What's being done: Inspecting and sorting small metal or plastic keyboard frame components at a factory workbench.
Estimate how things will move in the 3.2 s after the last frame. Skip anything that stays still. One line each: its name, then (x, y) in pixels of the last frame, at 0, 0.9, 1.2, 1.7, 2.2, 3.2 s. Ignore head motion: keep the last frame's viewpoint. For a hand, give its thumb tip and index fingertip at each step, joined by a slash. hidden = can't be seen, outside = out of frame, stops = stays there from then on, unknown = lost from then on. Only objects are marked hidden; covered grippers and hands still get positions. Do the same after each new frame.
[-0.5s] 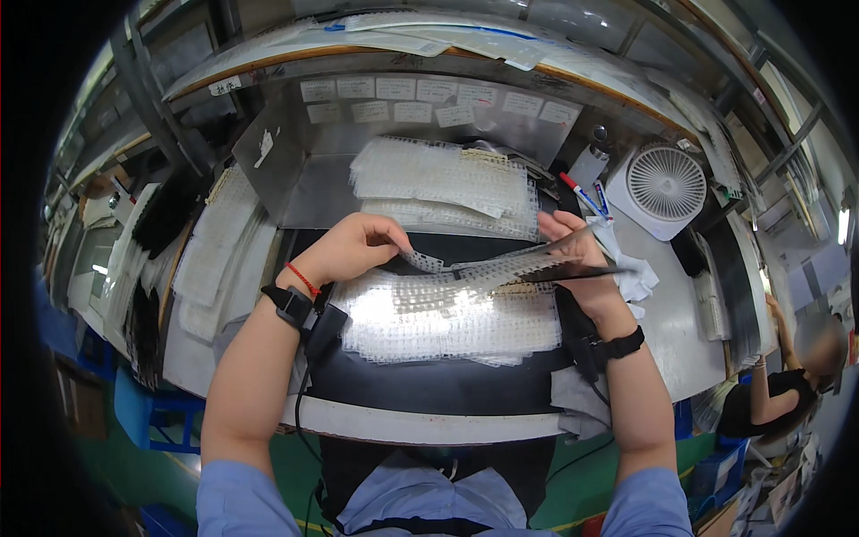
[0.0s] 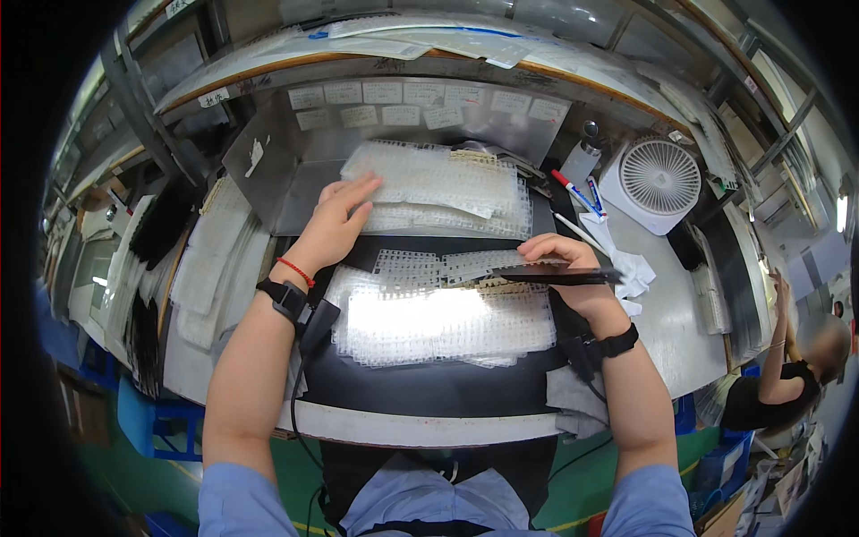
translucent perforated keyboard membrane sheets with dark film: (483, 267) (479, 265) (480, 267) (489, 247) (453, 293) (439, 310)
left hand: (365, 211)/(379, 185) (391, 212)/(401, 184) (405, 219)/(418, 189) (435, 314)/(415, 315) (510, 427)/(507, 430) (504, 375)/(518, 383)

